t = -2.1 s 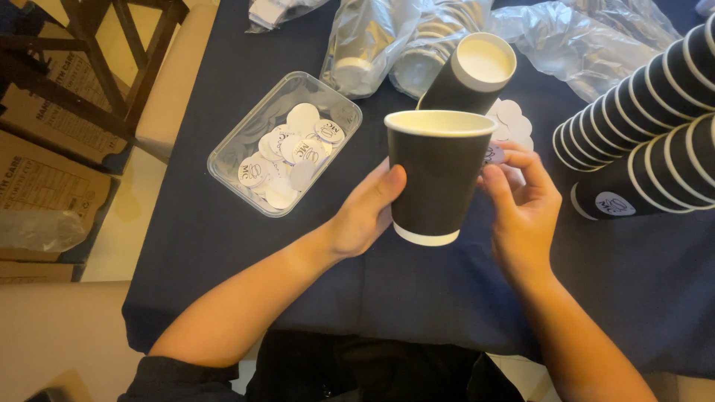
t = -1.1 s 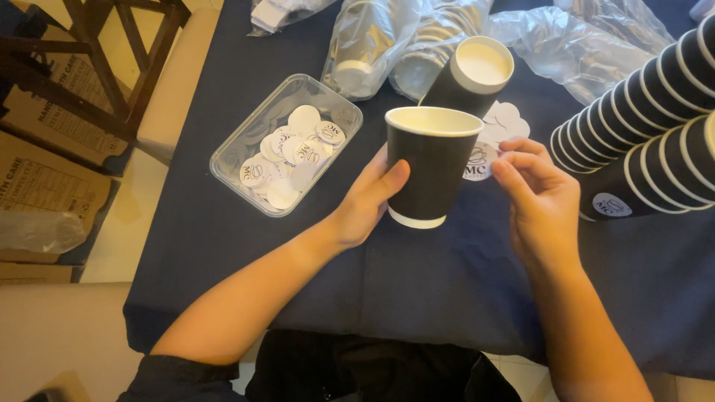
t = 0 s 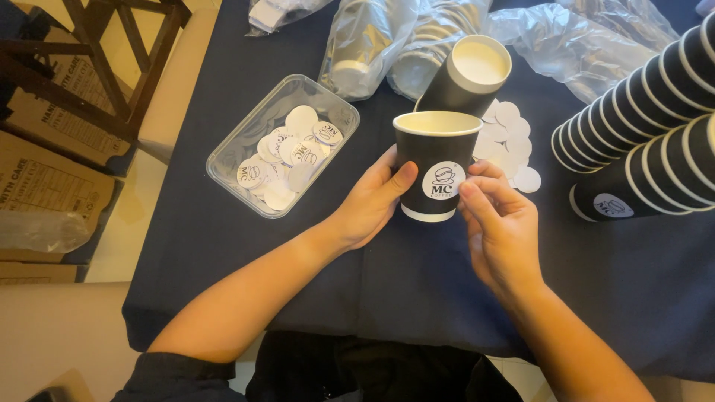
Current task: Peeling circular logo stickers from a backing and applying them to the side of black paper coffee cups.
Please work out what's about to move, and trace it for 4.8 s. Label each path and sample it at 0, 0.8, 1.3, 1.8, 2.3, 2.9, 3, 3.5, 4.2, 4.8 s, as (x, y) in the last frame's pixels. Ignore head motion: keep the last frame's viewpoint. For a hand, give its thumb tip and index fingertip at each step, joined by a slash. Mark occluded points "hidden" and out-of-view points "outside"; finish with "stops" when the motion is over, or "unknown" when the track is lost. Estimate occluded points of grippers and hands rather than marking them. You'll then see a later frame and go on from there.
black paper cup: (435, 165) (434, 166) (449, 177) (449, 184) (443, 178) (632, 135) outside outside stops
round logo sticker: (444, 181) (445, 181) (455, 200) (470, 209) (450, 204) (675, 204) outside hidden hidden hidden
left hand: (420, 165)/(436, 136) (423, 168)/(438, 137) (432, 182)/(446, 147) (436, 201)/(442, 164) (425, 187)/(435, 135) (445, 215)/(445, 156) (434, 203)/(441, 162) (409, 177)/(421, 150) (313, 146)/(308, 134) (318, 112)/(321, 106)
right hand: (464, 186)/(459, 188) (463, 185)/(462, 188) (466, 187)/(492, 153) (446, 202)/(498, 130) (461, 199)/(496, 125) (580, 189)/(676, 171) outside (689, 142)/outside (506, 167)/(504, 160) (454, 164)/(528, 85)

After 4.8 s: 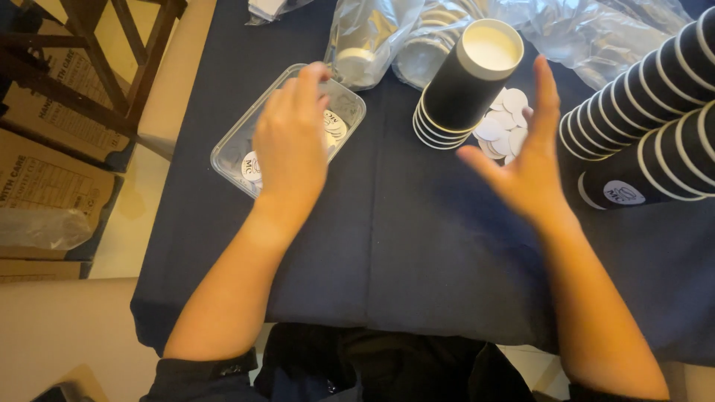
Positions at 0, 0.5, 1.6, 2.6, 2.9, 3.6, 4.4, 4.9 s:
black paper cup: (473, 74) (473, 74) (556, 100) (451, 151) (457, 141) stops
round logo sticker: hidden hidden hidden (377, 108) (400, 137) (442, 176) (452, 170) (451, 171)
short stack of upside-down black cups: (444, 124) (444, 124) (424, 115) (427, 84) stops
left hand: (323, 99)/(327, 92) (419, 168)/(413, 110) (418, 153)/(390, 91) (374, 122)/(386, 101) (405, 144)/(398, 110) (458, 187)/(454, 176) (446, 190)/(454, 184) (445, 192)/(453, 185)
right hand: (464, 151)/(541, 66) (433, 136)/(500, 61) (597, 149)/(640, 60) (426, 188)/(477, 129) (479, 172)/(529, 128) (457, 191)/(469, 177) (458, 196)/(459, 185) (457, 196)/(458, 187)

